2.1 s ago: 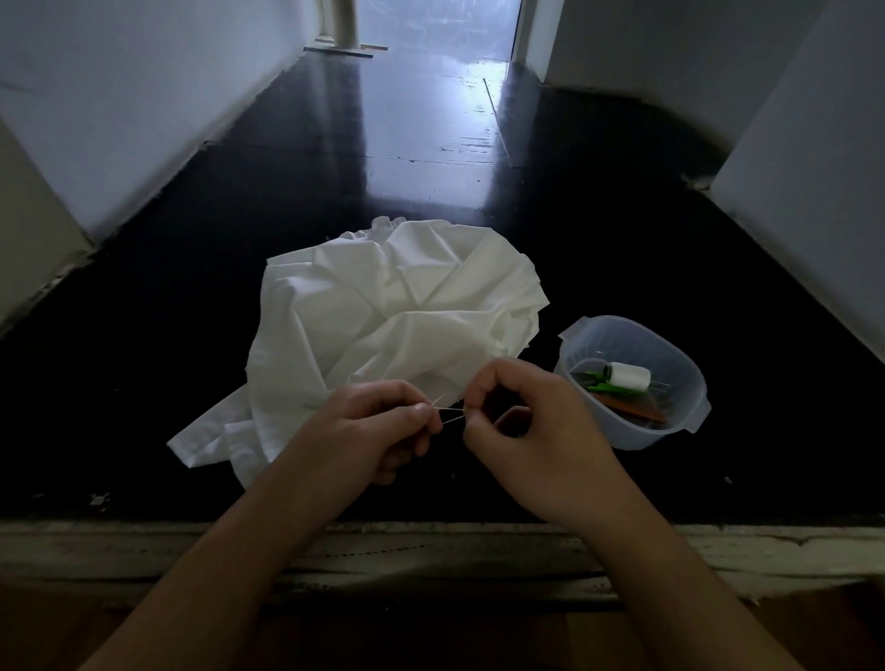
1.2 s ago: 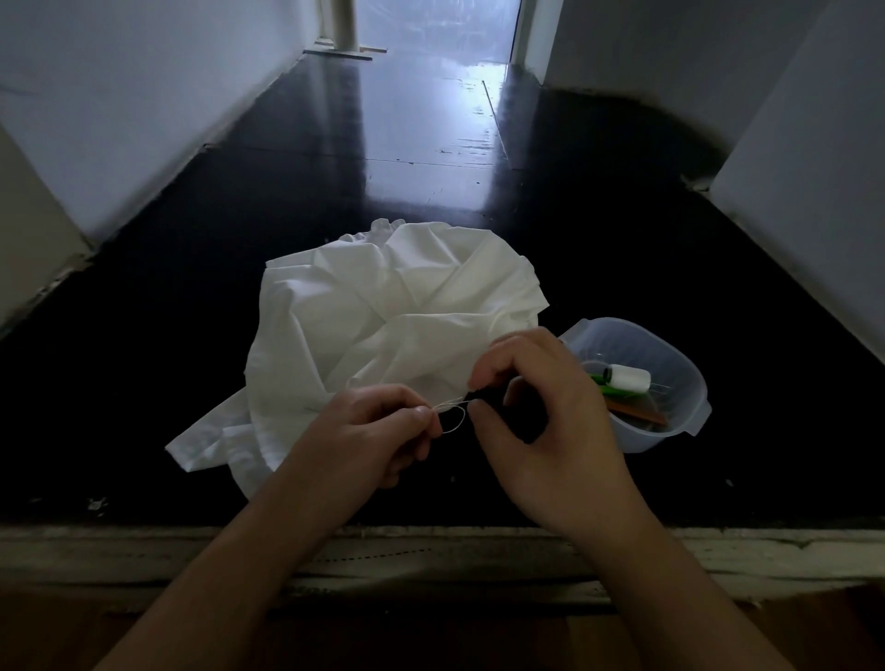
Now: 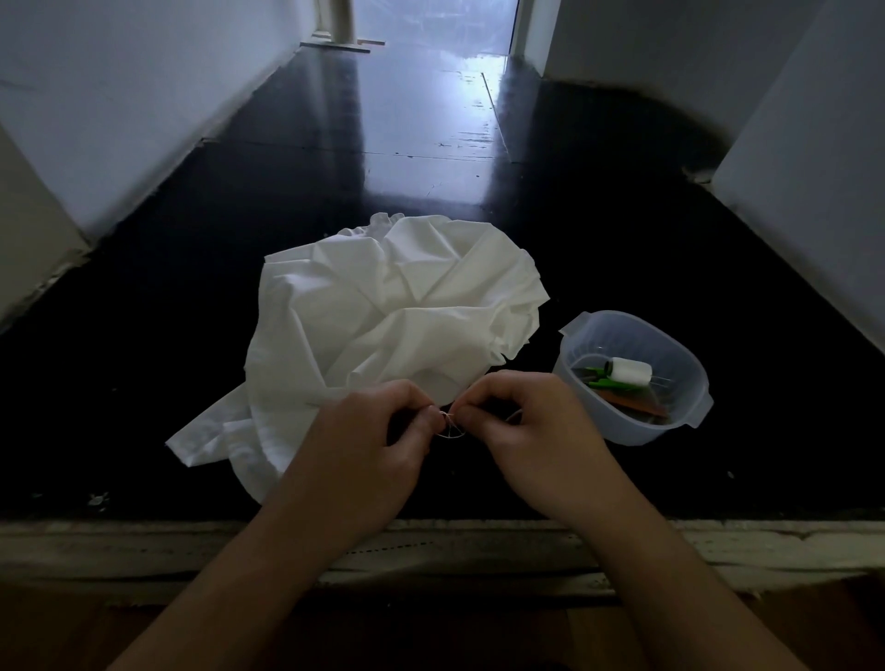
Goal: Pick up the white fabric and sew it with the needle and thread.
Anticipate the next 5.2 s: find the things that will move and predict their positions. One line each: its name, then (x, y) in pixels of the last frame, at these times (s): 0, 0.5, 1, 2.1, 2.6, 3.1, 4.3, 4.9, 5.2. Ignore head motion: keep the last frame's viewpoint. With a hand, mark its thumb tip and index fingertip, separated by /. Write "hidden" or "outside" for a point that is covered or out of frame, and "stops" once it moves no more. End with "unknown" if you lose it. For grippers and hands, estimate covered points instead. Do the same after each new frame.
sewing needle with white thread: (449, 419) (452, 412) (446, 406) (449, 402) (452, 413) (441, 396) (484, 371) (495, 369) (448, 425)
left hand: (440, 411)/(448, 425) (433, 408)/(450, 430) (427, 403)/(446, 422) (425, 394)/(446, 412) (426, 397)/(445, 415) (394, 379)/(417, 394) (417, 395)/(431, 418) (403, 398)/(412, 420) (416, 405)/(425, 427)
right hand: (456, 411)/(445, 418) (454, 410)/(452, 408) (453, 408)/(450, 410) (477, 382)/(448, 398) (460, 407)/(459, 426) (479, 403)/(479, 414) (560, 348)/(547, 364) (632, 323)/(613, 332) (517, 408)/(497, 317)

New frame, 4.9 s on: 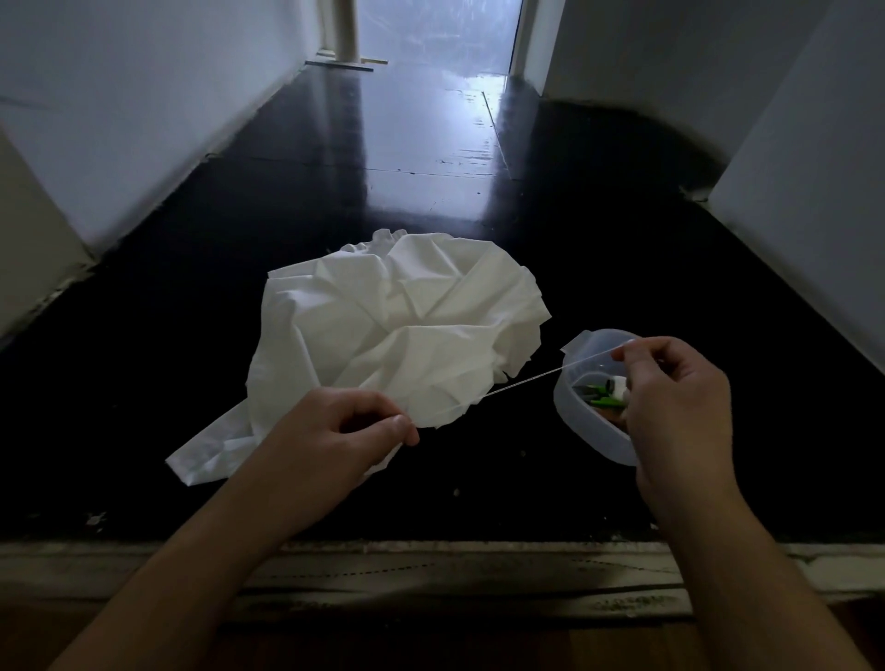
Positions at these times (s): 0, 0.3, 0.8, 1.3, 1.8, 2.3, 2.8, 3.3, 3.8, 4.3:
white fabric with ruffled edge: (386, 339) (386, 339) (386, 339) (386, 339) (386, 339) (386, 339) (386, 339) (386, 339) (386, 339) (378, 360)
sewing needle with white thread: (498, 390) (451, 446) (449, 436) (476, 405) (450, 444) (427, 445) (440, 429) (430, 451) (411, 448) (457, 382)
left hand: (406, 419)/(415, 442) (419, 426)/(429, 449) (429, 433)/(436, 457) (421, 425)/(432, 460) (418, 426)/(429, 461) (426, 441)/(430, 472) (411, 438)/(418, 455) (420, 449)/(428, 463) (412, 451)/(412, 465) (410, 469)/(420, 450)
right hand: (634, 345)/(615, 354) (520, 429)/(500, 338) (465, 413)/(469, 429) (558, 348)/(547, 370) (560, 396)/(559, 365) (424, 452)/(424, 451) (473, 410)/(474, 428) (437, 480)/(403, 402) (421, 451)/(415, 463) (478, 404)/(470, 424)

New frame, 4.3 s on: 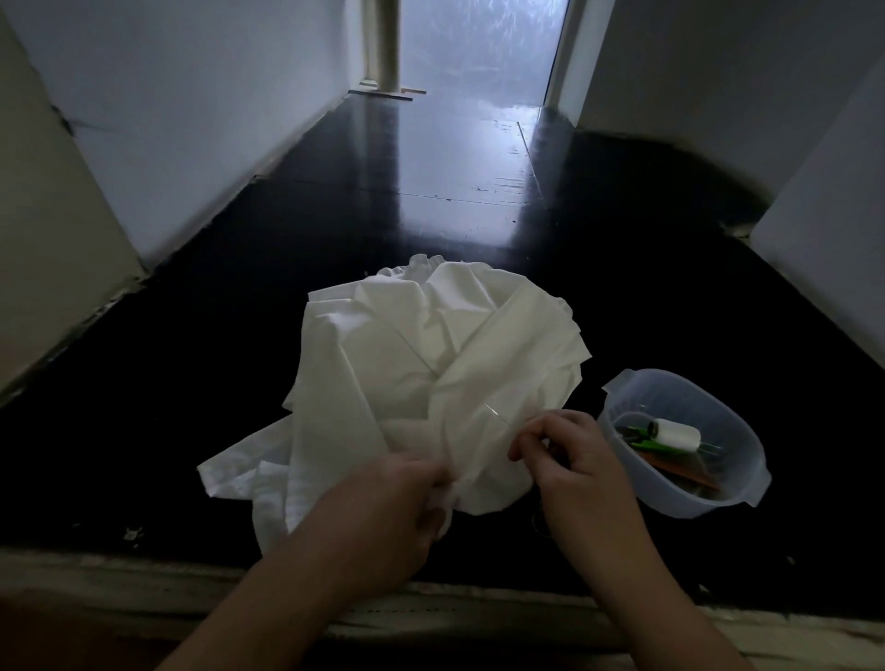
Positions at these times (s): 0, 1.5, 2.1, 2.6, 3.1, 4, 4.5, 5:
white fabric with ruffled edge: (423, 393) (407, 415) (412, 436) (410, 428) (414, 430) (406, 407) (393, 358) (395, 365)
sewing needle with white thread: (501, 419) (528, 401) (484, 468) (525, 435) (557, 414) (493, 400) (536, 347) (464, 381)
left hand: (447, 507)/(458, 487) (473, 537)/(500, 460) (372, 492)/(362, 455) (323, 416)/(322, 427) (257, 432)/(230, 392) (482, 470)/(470, 431) (437, 388)/(442, 407) (448, 389)/(472, 398)
right hand: (521, 443)/(514, 465) (527, 429)/(513, 445) (501, 482)/(491, 505) (539, 436)/(517, 443) (567, 435)/(548, 445) (511, 428)/(497, 451) (548, 369)/(524, 383) (482, 389)/(485, 437)

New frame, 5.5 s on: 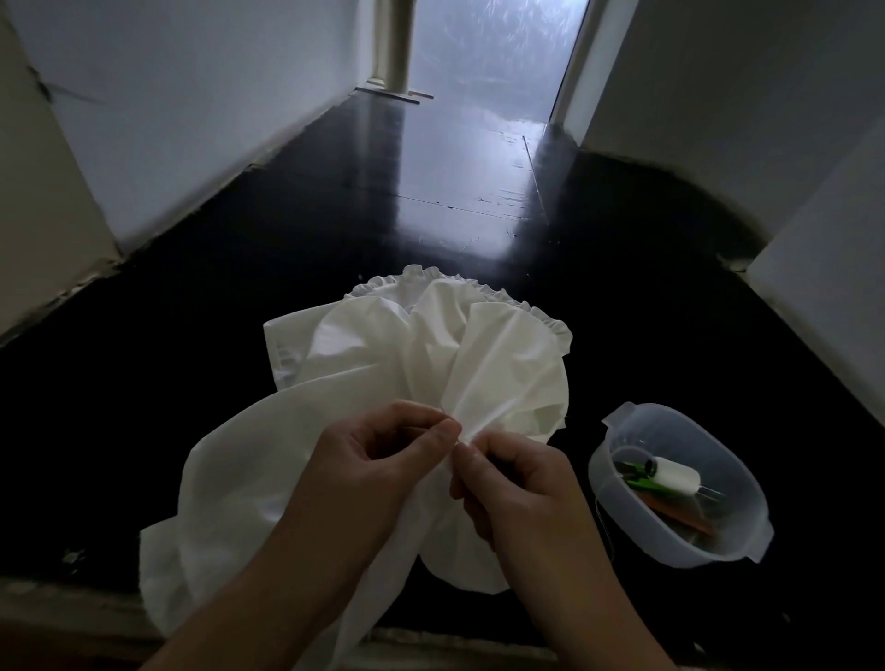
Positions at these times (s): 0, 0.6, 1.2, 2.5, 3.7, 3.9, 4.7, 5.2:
white fabric with ruffled edge: (394, 390) (394, 400) (398, 394) (441, 424) (421, 436) stops
sewing needle with white thread: (455, 439) (472, 446) (507, 401) (585, 374) (571, 383) (567, 393) (568, 396) (564, 404)
left hand: (450, 429)/(459, 430) (456, 439)/(465, 442) (470, 470)/(466, 432) (347, 446)/(349, 398) (354, 435)/(357, 420) (324, 412)/(330, 393) (317, 441)/(314, 437) (300, 421)/(309, 413)
right hand: (457, 442)/(462, 498) (458, 450)/(460, 429) (512, 424)/(497, 424) (583, 387)/(586, 401) (569, 394)/(570, 397) (567, 397)/(564, 400) (569, 403)/(569, 404) (560, 409)/(563, 410)

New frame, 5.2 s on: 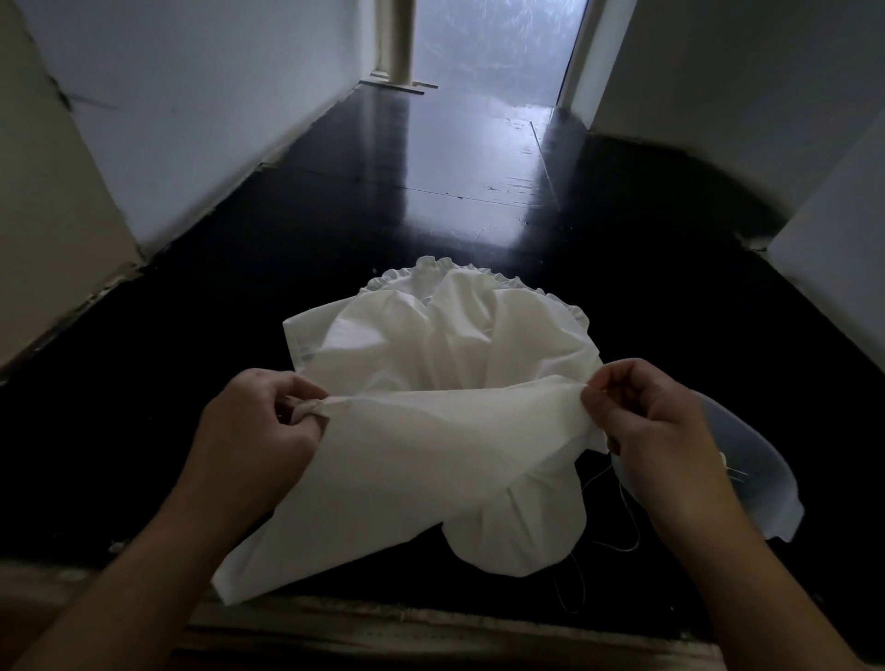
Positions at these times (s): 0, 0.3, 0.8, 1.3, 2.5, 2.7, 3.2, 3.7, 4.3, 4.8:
white fabric with ruffled edge: (440, 419) (436, 420) (427, 420) (418, 420) (409, 419) (410, 417) (409, 415) (415, 370) (447, 397) (446, 406)
sewing needle with white thread: (586, 387) (580, 394) (556, 465) (568, 407) (526, 416) (540, 400) (541, 393) (502, 434) (537, 420) (526, 427)
left hand: (326, 412)/(335, 404) (334, 395)/(334, 390) (283, 408)/(305, 373) (239, 371)/(240, 361) (257, 361)/(253, 350) (252, 356)/(247, 348) (249, 365)/(245, 354) (495, 443)/(502, 417) (477, 438)/(456, 456) (474, 459)/(454, 454)
right hand: (583, 393)/(586, 394) (575, 399)/(581, 401) (550, 466)/(563, 470) (568, 412)/(579, 417) (526, 417)/(527, 418) (541, 406)/(541, 414) (542, 399)/(542, 406) (502, 437)/(503, 449) (534, 424)/(538, 436) (514, 434)/(524, 453)

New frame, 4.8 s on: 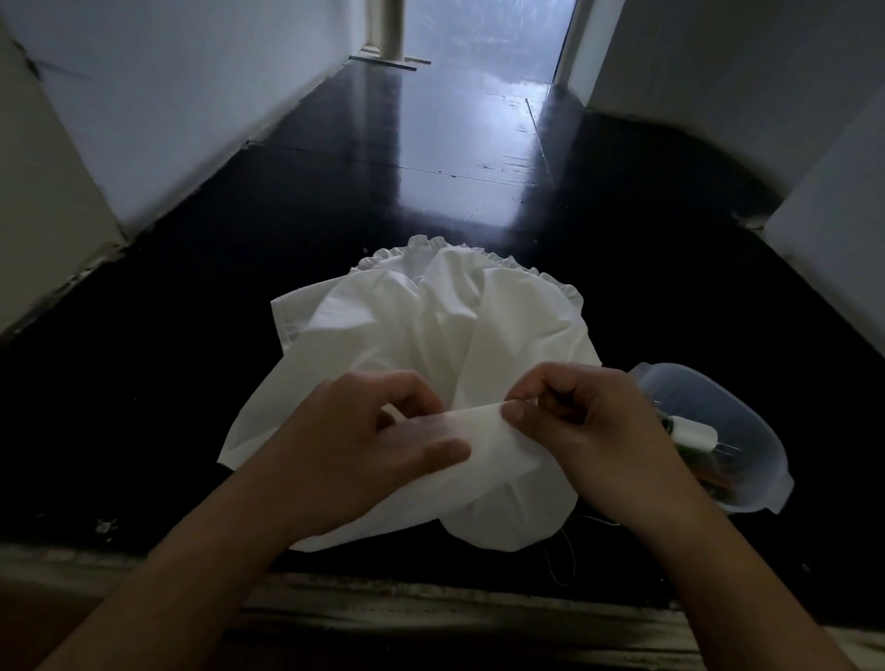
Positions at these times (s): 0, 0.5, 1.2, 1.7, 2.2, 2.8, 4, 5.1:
white fabric with ruffled edge: (436, 380) (431, 395) (426, 398) (426, 398) (423, 399) (420, 397) (411, 363) (424, 360)
sewing needle with white thread: (517, 401) (525, 392) (524, 387) (532, 387) (541, 377) (561, 370) (516, 414) (515, 404)
left hand: (464, 433)/(443, 428) (417, 442)/(407, 428) (396, 411)/(388, 429) (383, 420)/(375, 422) (377, 422)/(372, 427) (346, 377)/(343, 395) (503, 425)/(501, 424) (471, 410)/(466, 418)
right hand: (505, 408)/(514, 427) (521, 398)/(529, 417) (523, 392)/(524, 406) (530, 391)/(531, 400) (539, 380)/(538, 394) (560, 374)/(558, 390) (517, 415)/(517, 428) (511, 410)/(516, 423)

